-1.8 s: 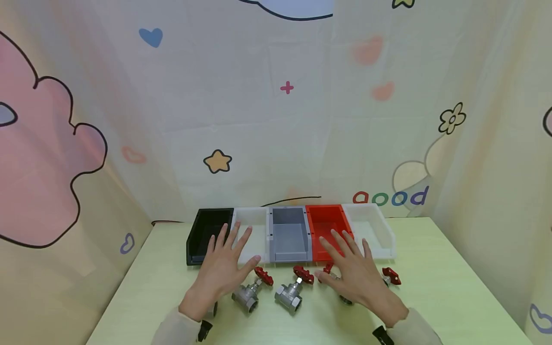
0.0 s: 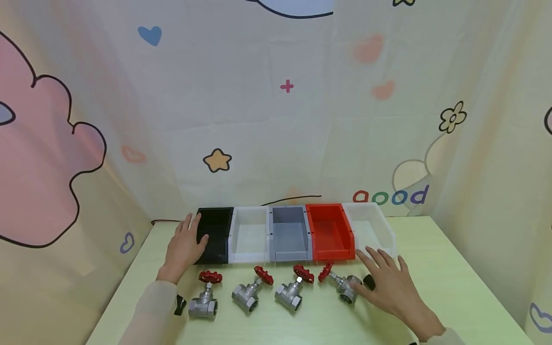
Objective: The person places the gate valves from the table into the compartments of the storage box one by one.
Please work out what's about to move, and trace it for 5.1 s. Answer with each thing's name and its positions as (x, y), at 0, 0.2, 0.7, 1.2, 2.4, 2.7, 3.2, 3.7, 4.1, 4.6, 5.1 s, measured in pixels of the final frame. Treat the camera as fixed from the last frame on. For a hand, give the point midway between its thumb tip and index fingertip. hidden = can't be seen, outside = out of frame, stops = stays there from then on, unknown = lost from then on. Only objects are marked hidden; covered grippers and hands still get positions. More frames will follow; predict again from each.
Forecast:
black gate valve with red handwheel: (370, 283) (370, 283) (370, 283) (370, 283) (376, 283) (377, 284) (377, 282) (381, 280) (382, 275) (381, 271) (382, 264)
left hand: (211, 221) (209, 222) (205, 224) stops
right hand: (352, 261) (356, 263) (360, 275) (363, 279) (365, 278) (366, 279) (368, 278) (371, 275) (371, 270) (371, 268) (373, 262)

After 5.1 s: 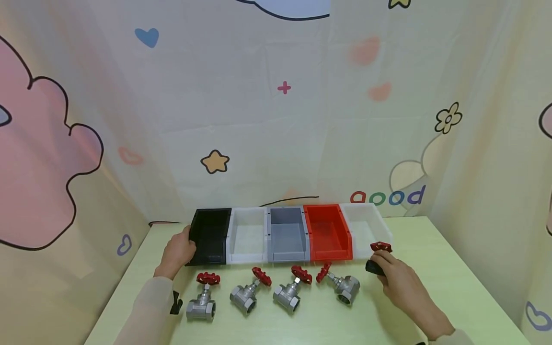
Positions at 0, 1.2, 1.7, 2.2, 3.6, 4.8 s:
black gate valve with red handwheel: (378, 264) (376, 241) (375, 233) (375, 223) (369, 225) (364, 231)
right hand: (371, 262) (372, 243) (372, 234) (371, 225) (365, 227) (359, 230)

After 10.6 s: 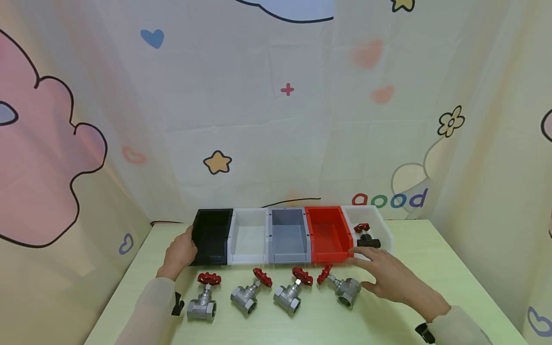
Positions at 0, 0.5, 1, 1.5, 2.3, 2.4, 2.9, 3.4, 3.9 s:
right hand: (351, 268) (345, 281) (343, 291) (341, 295) (340, 293) (340, 294) (341, 294) (342, 295) (346, 295)

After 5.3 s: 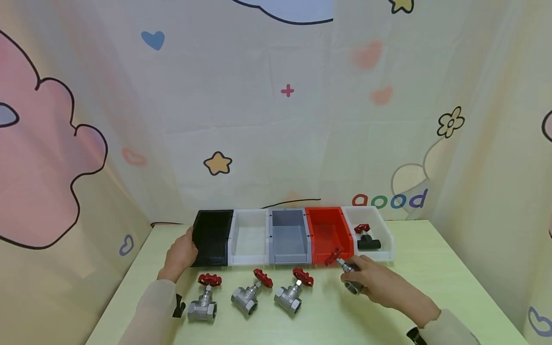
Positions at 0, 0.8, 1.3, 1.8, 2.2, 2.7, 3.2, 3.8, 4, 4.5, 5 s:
silver gate valve with red handwheel: (347, 269) (343, 249) (341, 240) (337, 230) (333, 226) (330, 223) (330, 227) (327, 230) (326, 232) (325, 235) (324, 237)
right hand: (349, 281) (344, 261) (341, 251) (335, 241) (329, 236) (326, 231) (324, 234) (322, 235) stops

